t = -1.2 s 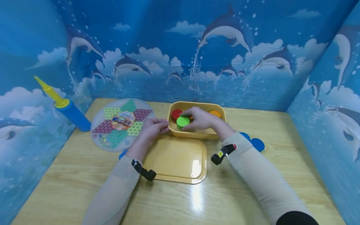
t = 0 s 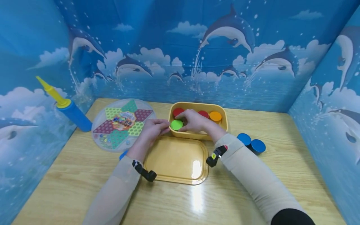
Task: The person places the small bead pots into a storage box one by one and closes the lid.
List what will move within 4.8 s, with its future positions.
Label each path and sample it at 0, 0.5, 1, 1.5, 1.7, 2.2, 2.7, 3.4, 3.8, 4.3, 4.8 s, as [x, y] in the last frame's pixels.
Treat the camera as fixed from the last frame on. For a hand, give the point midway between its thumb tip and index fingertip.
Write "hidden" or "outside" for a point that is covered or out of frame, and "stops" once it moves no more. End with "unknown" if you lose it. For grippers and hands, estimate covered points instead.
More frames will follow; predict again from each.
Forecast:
blue-lidded bead pot: [258, 148] [258, 148] [258, 148] [258, 148] [258, 148] [258, 148] [258, 148] [262, 141] [258, 131] [240, 123] [221, 119]
right hand: [175, 125] [178, 123] [192, 121] [213, 125] [223, 125] [245, 133] [254, 142] [258, 140] [255, 129] [235, 122] [216, 119]

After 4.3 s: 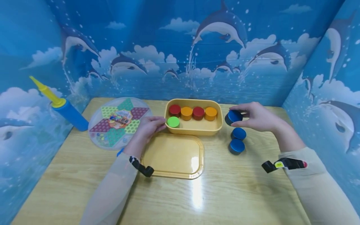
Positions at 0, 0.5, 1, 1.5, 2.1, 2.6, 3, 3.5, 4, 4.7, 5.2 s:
blue-lidded bead pot: [233, 118] [215, 114] [198, 117] [189, 120] [186, 123] stops
right hand: [230, 117] [211, 114] [193, 117] [185, 120] [182, 123] [183, 123] [186, 122] [202, 121] [226, 119] [240, 130] [238, 133]

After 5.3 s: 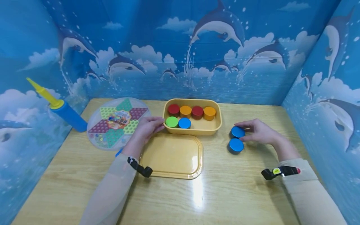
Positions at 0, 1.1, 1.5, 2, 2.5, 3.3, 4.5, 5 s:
blue-lidded bead pot: [237, 133] [227, 119] [216, 117] [204, 118] [199, 121] [197, 124] stops
right hand: [237, 132] [226, 118] [215, 116] [202, 118] [197, 121] [196, 123] [229, 129] [230, 143]

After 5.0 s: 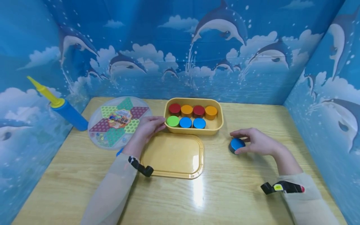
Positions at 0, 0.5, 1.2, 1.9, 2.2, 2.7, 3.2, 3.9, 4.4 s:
blue-lidded bead pot: [237, 146] [237, 146] [234, 128] [218, 117] [215, 117] [213, 119] [212, 124] stops
right hand: [232, 143] [234, 145] [231, 128] [215, 116] [211, 117] [208, 121] stops

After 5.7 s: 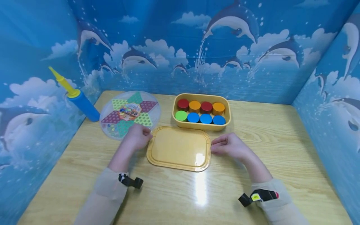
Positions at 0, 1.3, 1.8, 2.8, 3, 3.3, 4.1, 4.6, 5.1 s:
yellow storage box lid: [179, 149] [187, 147] [189, 146] [199, 109] [200, 109] [200, 111] [202, 111] [202, 115] [202, 114]
left hand: [150, 133] [156, 139] [155, 136] [164, 107] [159, 110] [162, 105] [173, 111] [174, 116] [175, 117]
right hand: [211, 146] [220, 144] [225, 146] [235, 108] [238, 105] [239, 104] [236, 107] [229, 119] [228, 120]

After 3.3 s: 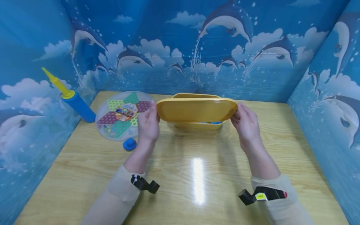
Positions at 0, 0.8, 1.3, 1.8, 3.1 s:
left hand: [158, 105] [169, 111] [170, 116] [172, 116] [176, 110]
right hand: [234, 103] [232, 106] [225, 118] [224, 119] [219, 112]

